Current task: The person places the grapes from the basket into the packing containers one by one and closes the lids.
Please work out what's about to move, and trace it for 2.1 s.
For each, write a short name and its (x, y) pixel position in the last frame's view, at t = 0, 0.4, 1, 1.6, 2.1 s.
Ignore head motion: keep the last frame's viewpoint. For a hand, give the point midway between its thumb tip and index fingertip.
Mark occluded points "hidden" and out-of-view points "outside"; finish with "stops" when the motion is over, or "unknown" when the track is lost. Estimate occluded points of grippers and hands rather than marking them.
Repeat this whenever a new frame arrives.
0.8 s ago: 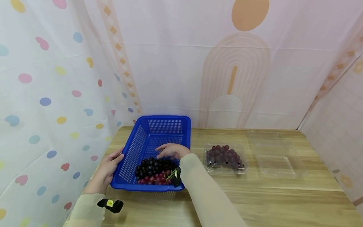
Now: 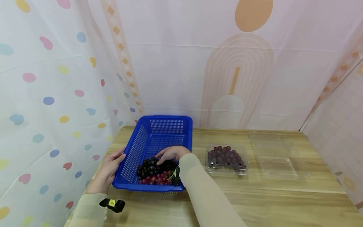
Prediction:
bunch of black grapes: (155, 167) (155, 167) (156, 166) (157, 161) (158, 159)
right hand: (148, 160) (150, 164) (150, 157) (148, 153) (149, 150)

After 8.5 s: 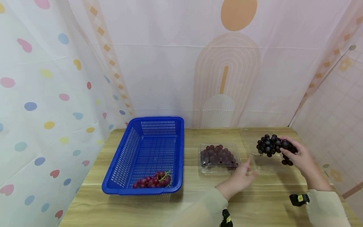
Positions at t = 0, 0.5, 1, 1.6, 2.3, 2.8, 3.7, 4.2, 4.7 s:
bunch of black grapes: (276, 147) (273, 152) (271, 154) (268, 154) (267, 155) (267, 156) (266, 158) stops
left hand: (245, 163) (249, 170) (250, 171) (249, 172) (248, 172) (249, 171) (248, 174) stops
right hand: (270, 140) (267, 145) (264, 148) (263, 152) (262, 155) (263, 155) (258, 154) stops

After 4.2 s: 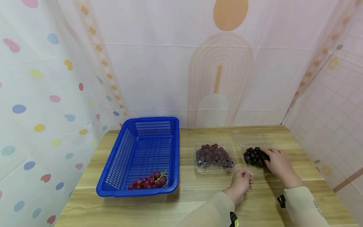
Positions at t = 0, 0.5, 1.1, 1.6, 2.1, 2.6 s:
left hand: (242, 172) (242, 172) (242, 171) (254, 187) (238, 174) (200, 151)
right hand: (253, 154) (254, 151) (255, 151) (254, 152) (252, 149) (232, 143)

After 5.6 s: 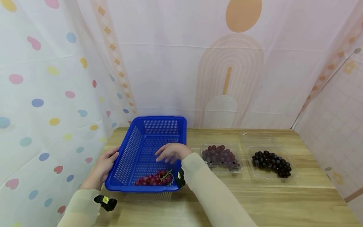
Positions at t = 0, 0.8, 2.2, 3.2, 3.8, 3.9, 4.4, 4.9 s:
bunch of red grapes with green stem: (155, 179) (155, 179) (153, 180) (153, 177) (153, 175) (153, 174) (153, 168) (154, 161)
right hand: (147, 158) (147, 162) (149, 179) (147, 170) (145, 169) (145, 168) (144, 162) (144, 155)

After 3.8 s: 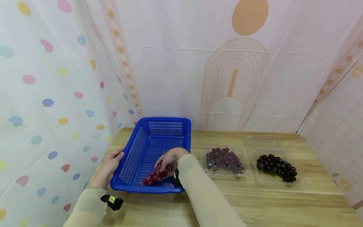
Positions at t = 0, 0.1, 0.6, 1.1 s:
bunch of red grapes with green stem: (157, 175) (157, 175) (157, 169) (158, 162)
right hand: (150, 170) (149, 168) (148, 162) (149, 156)

